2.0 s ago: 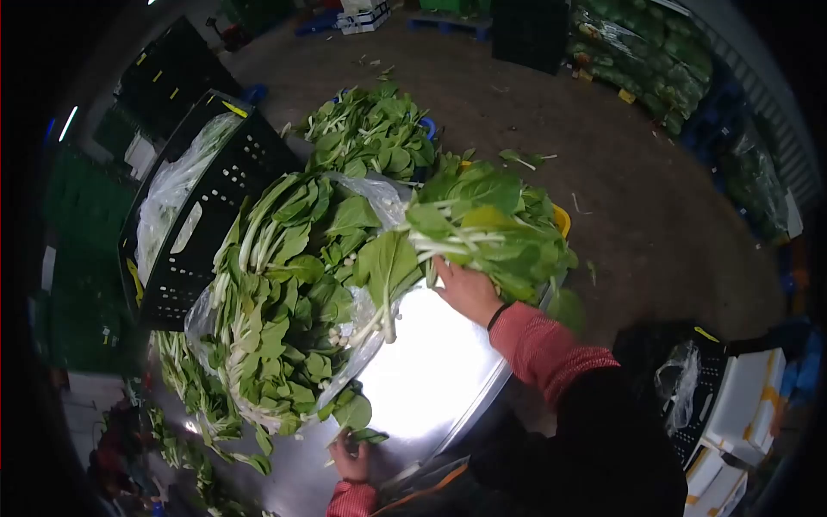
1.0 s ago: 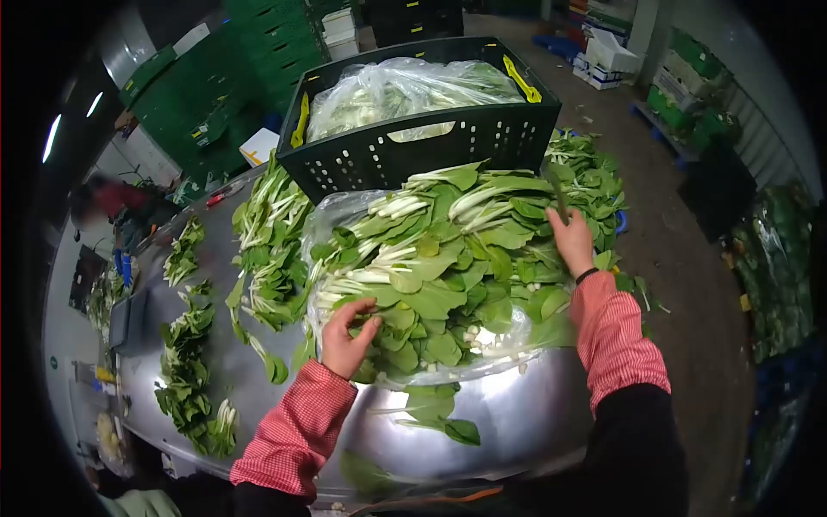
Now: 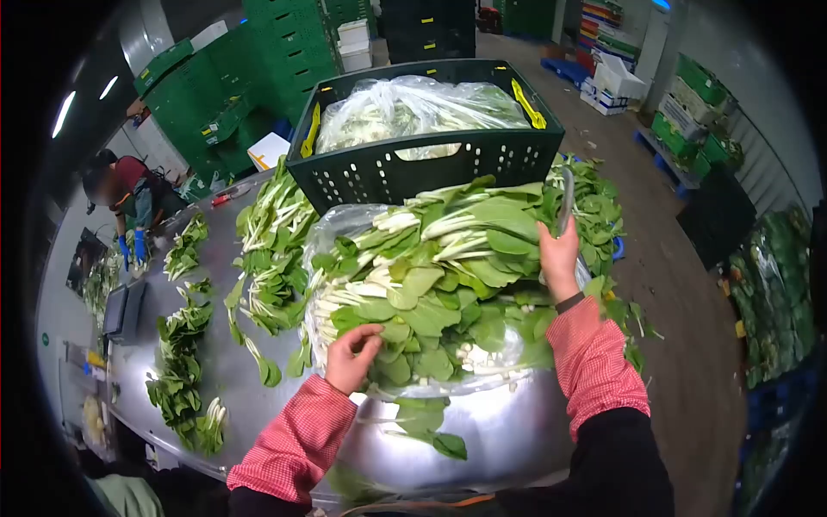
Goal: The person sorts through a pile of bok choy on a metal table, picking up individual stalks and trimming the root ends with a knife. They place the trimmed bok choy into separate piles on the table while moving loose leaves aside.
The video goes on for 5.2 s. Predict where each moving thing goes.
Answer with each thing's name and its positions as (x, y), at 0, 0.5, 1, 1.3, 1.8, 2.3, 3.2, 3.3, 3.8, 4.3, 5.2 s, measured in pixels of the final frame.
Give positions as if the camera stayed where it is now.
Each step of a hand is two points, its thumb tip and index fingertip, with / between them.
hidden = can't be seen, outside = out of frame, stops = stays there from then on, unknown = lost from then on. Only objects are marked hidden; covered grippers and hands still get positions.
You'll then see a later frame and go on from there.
curved knife: (566, 207) (544, 282) (512, 364) (510, 346) (553, 394) (582, 387) (577, 404) (600, 396) (577, 385) (527, 391) (552, 417)
large bunch of bok choy: (491, 233) (433, 395) (440, 394) stops
bok choy stalk: hidden hidden (479, 401) (488, 397) (514, 434) (528, 443) (551, 464) (528, 457) (522, 448) hidden hidden
bok choy stalk: hidden hidden hidden hidden hidden hidden hidden hidden hidden (501, 440) (532, 462)
left hand: (377, 341)/(379, 330) (333, 390)/(335, 380) (372, 416)/(375, 405) (428, 418)/(432, 403) (529, 415)/(528, 394) (546, 430)/(543, 406) (548, 435)/(549, 423) (533, 426)/(533, 419) (529, 427)/(521, 411) (514, 405)/(507, 394) (544, 441)/(549, 430)
right hand: (542, 223)/(553, 212) (434, 472)/(426, 460) (497, 386)/(510, 382) (495, 371)/(504, 358) (560, 409)/(564, 398) (569, 416)/(569, 409) (578, 435)/(582, 429) (585, 432)/(584, 429) (559, 410)/(559, 408) (515, 416)/(515, 410) (579, 422)/(580, 421)

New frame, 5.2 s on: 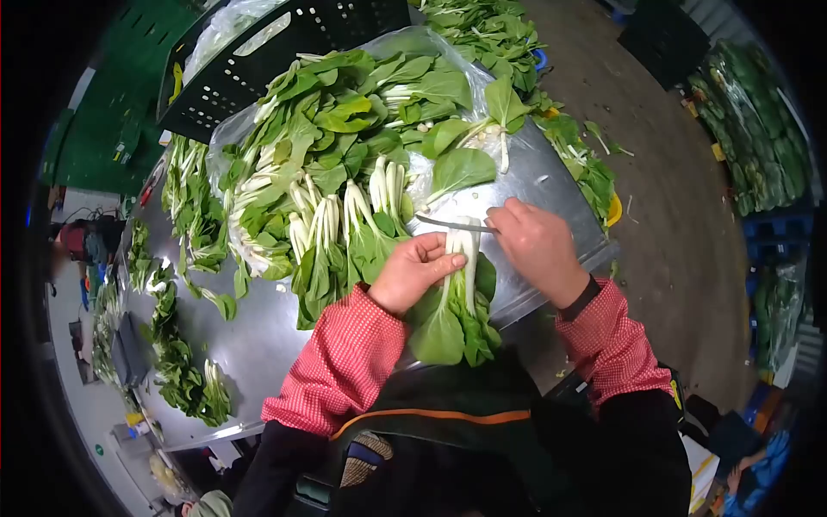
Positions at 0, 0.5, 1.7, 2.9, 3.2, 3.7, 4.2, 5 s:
curved knife: (463, 226) (478, 212) (400, 169) (485, 181) (468, 190) (366, 199) (403, 202) (449, 201)
bok choy stalk: (459, 291) (465, 292) (374, 297) (420, 285) (413, 284) (311, 302) (347, 276) (370, 293)
bok choy stalk: hidden hidden hidden hidden (380, 231) (381, 261) (410, 268) (467, 298)
left hand: (461, 259)/(469, 245) (473, 263)/(465, 229) (377, 269)/(393, 254) (448, 251)/(449, 240) (449, 257)/(441, 226) (337, 257)/(338, 251) (394, 237)/(387, 222) (413, 278)/(399, 252)
right hand: (503, 226)/(502, 223) (483, 244)/(487, 222) (404, 195)/(421, 194) (478, 221)/(476, 215) (470, 229)/(475, 229) (376, 215)/(387, 208) (430, 220)/(433, 210) (441, 256)/(451, 262)

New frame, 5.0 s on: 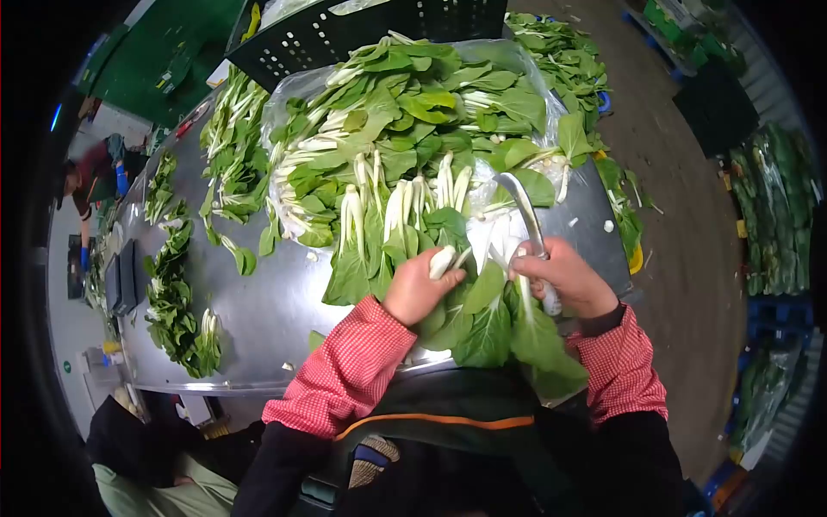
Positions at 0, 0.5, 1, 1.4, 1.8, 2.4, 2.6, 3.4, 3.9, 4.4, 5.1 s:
curved knife: (529, 217) (444, 182) (463, 183) (476, 190) (462, 246) (524, 216) (520, 203) (469, 182) (468, 162) (492, 193) (548, 156)
bok choy stalk: (437, 284) (399, 301) (406, 262) (406, 264) (432, 261) (448, 282) (456, 286) (260, 319) (263, 351) stops
bok choy stalk: (527, 310) (410, 301) hidden hidden hidden hidden hidden hidden hidden hidden hidden
bok choy stalk: hidden (445, 205) (453, 240) (460, 243) (468, 237) (486, 286) (489, 286) hidden hidden hidden hidden
bok choy stalk: hidden hidden hidden hidden hidden hidden hidden (455, 235) (455, 242) (471, 266) (474, 274)
left hand: (470, 280)/(458, 252) (424, 264)/(423, 256) (432, 216)/(429, 205) (425, 216)/(421, 207) (462, 217)/(452, 205) (480, 250)/(477, 229) (489, 255)/(486, 231) (273, 304)/(262, 283) (350, 267)/(329, 227) (484, 225)/(493, 213) (463, 220)/(467, 223)
right hand: (510, 266)/(514, 273) (443, 204)/(465, 205) (462, 214)/(479, 207) (471, 228)/(478, 212) (483, 266)/(491, 244) (537, 232)/(540, 230) (510, 242)/(512, 236) (464, 213)/(483, 212) (453, 203)/(464, 199) (527, 208)/(527, 197) (534, 202)/(531, 206)

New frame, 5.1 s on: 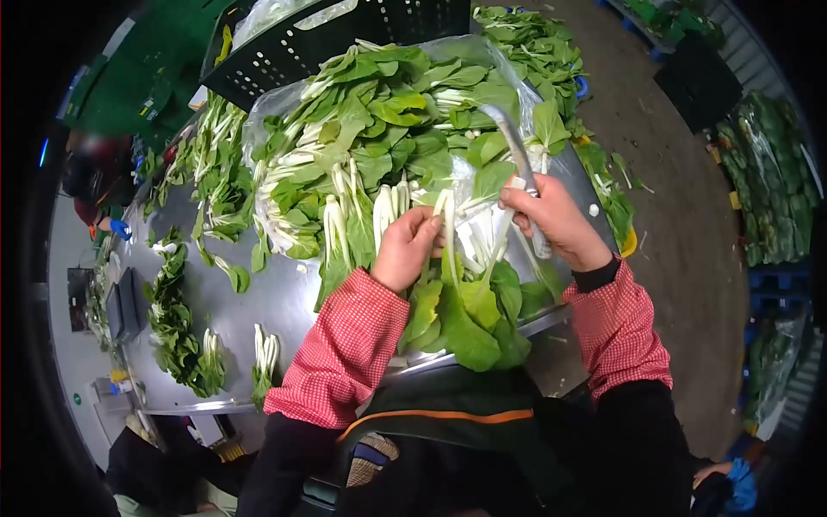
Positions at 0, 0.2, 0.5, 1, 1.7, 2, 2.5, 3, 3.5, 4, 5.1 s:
curved knife: (516, 146) (501, 161) (492, 167) (386, 205) (424, 228) (471, 198) (466, 200) (457, 180) (408, 196) (406, 240) (348, 205)
bok choy stalk: (388, 220) (388, 220) (388, 220) (380, 248) (415, 283) (421, 297) (395, 317) (347, 313) (355, 300) (383, 299) (333, 317)
left hand: (438, 219)/(443, 221) (442, 222)/(449, 225) (454, 241)/(452, 224) (448, 318)/(451, 306) (417, 246)/(425, 234) (415, 238)/(429, 220) (398, 259)/(414, 248) (361, 261)/(362, 262) (373, 245)/(374, 241) (417, 257)/(412, 249) (361, 282)/(357, 253)
right hand: (505, 194)/(504, 198) (496, 194)/(515, 178) (487, 212)/(495, 213) (393, 228)/(410, 212) (456, 235)/(455, 231) (468, 232)/(468, 224) (471, 227)/(491, 206) (460, 205)/(470, 201) (410, 221)/(421, 210) (442, 238)/(442, 231) (351, 236)/(364, 231)

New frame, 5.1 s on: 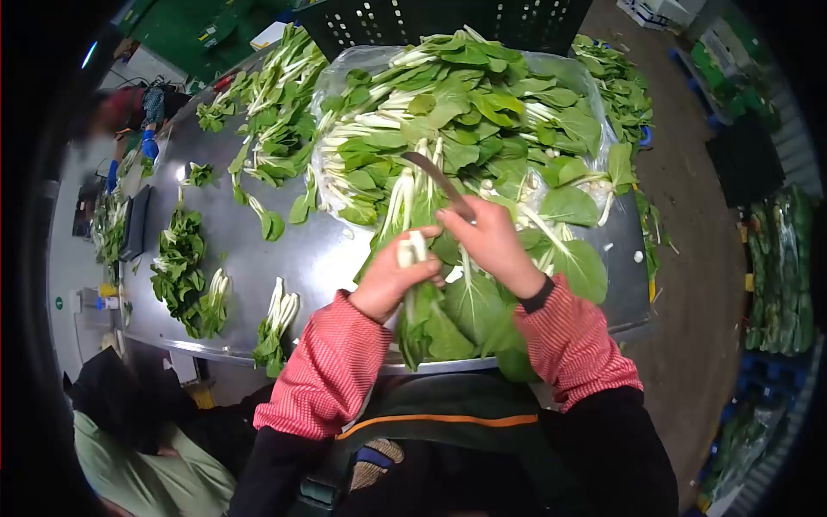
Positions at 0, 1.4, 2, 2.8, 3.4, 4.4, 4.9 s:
curved knife: (443, 184) (455, 210) (435, 207) (415, 205) (491, 227) (482, 221) (496, 113)
bok choy stalk: (413, 295) (419, 289) (249, 319) stops
bok choy stalk: (394, 209) (453, 288) hidden hidden hidden hidden hidden
pile of trimmed leaves: (491, 314) (491, 314) (503, 295) (654, 252) hidden hidden hidden
bok choy stalk: hidden (425, 183) (425, 183) (424, 205) (453, 276) (466, 285) (386, 280)
left hand: (437, 265)/(435, 235) (447, 260)/(443, 232) (278, 295)/(260, 271) (381, 236)/(378, 222) (452, 237)/(455, 228) (481, 274)/(486, 243) (401, 261)/(403, 253)
right hand: (441, 216)/(449, 215) (454, 255)/(459, 243) (411, 305)/(416, 278) (426, 220)/(442, 202) (497, 244)/(503, 232) (497, 257)/(502, 248) (471, 127)/(495, 134)

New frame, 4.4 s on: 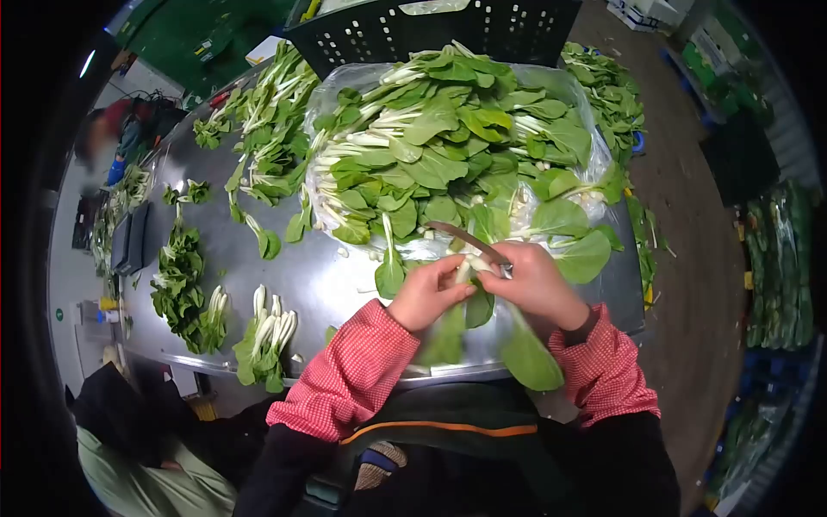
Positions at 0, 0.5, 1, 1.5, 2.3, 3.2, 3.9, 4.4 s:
curved knife: (470, 240) (485, 128) (549, 201) hidden hidden (448, 253) (458, 231) (457, 238)
bok choy stalk: (455, 304) (378, 300) (357, 303) (385, 306) (400, 307) (396, 311) (378, 298) (370, 317)
small bunch of bok choy: hidden (455, 147) (477, 197) (523, 227) (532, 229) stops
bok choy stalk: hidden hidden hidden hidden (471, 273) (434, 324) (435, 331) (389, 330)
left hand: (471, 291)/(476, 260) (393, 280)/(395, 272) (368, 270)/(370, 266) (407, 269)/(401, 271) (414, 261)/(419, 259) (427, 284)/(432, 282) (409, 273)/(388, 240) (392, 287)/(390, 277)
right hand: (485, 275)/(491, 266) (460, 143)/(484, 149) (514, 215)/(520, 217) (487, 245)/(498, 226) (464, 255)/(474, 239) (457, 276)/(460, 268) (440, 275)/(447, 273) (491, 237)/(500, 224)

